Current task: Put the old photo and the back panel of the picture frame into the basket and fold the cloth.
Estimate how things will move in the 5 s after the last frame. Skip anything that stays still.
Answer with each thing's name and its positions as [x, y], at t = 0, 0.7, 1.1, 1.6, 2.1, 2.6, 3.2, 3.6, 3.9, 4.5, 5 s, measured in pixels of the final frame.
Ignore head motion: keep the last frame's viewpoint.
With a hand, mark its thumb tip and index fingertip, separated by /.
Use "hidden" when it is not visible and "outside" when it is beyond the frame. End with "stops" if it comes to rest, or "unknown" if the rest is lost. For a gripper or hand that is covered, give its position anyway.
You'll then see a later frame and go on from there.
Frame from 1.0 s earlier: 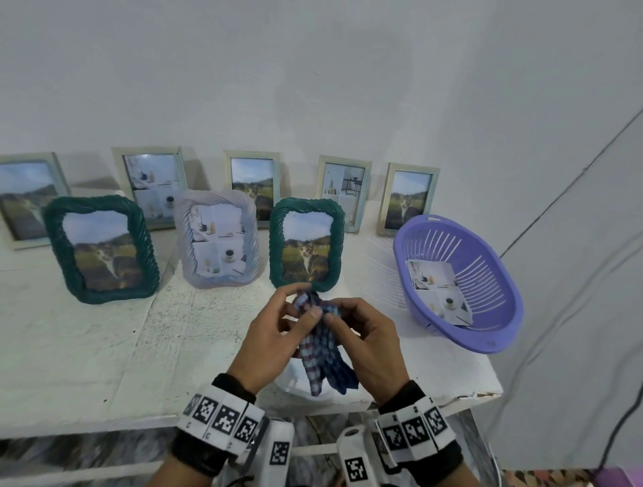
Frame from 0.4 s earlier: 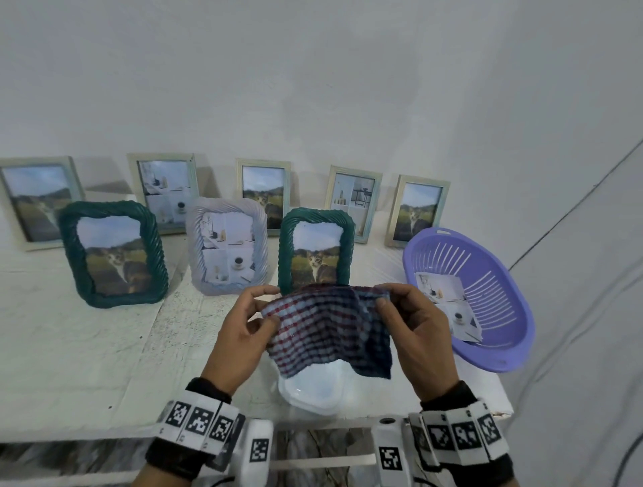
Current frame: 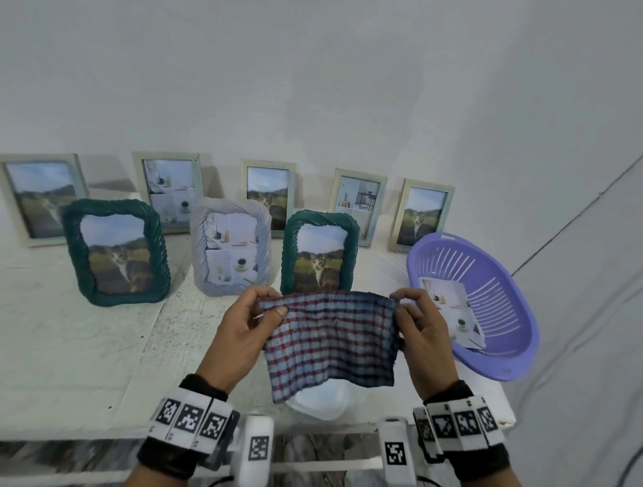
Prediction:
blue and red checkered cloth: [332, 339] [320, 335] [321, 331] [320, 335] [333, 345] [317, 350] [322, 360] [312, 345] [320, 348] [325, 367] [346, 353]
small white plastic container: [320, 396] [320, 396] [320, 396] [320, 396] [320, 396] [320, 396] [320, 396] [320, 396] [320, 396] [320, 396] [339, 362]
left hand: [281, 309]/[283, 303] [283, 300]/[282, 296] [282, 301]/[283, 297] [269, 305]/[272, 291] [285, 290]/[293, 284] [306, 320]/[319, 299] [322, 300]/[323, 300] [298, 303]/[292, 294] [319, 347]/[300, 304] [312, 358]/[320, 341] [332, 358]/[333, 330]
right hand: [399, 303]/[391, 300] [383, 306]/[381, 293] [386, 302]/[374, 297] [380, 305]/[369, 311] [352, 324]/[329, 326] [326, 332]/[315, 333] [324, 306]/[326, 309] [331, 337]/[336, 324] [339, 350]/[334, 337] [335, 381]/[335, 358] [361, 375]/[358, 351]

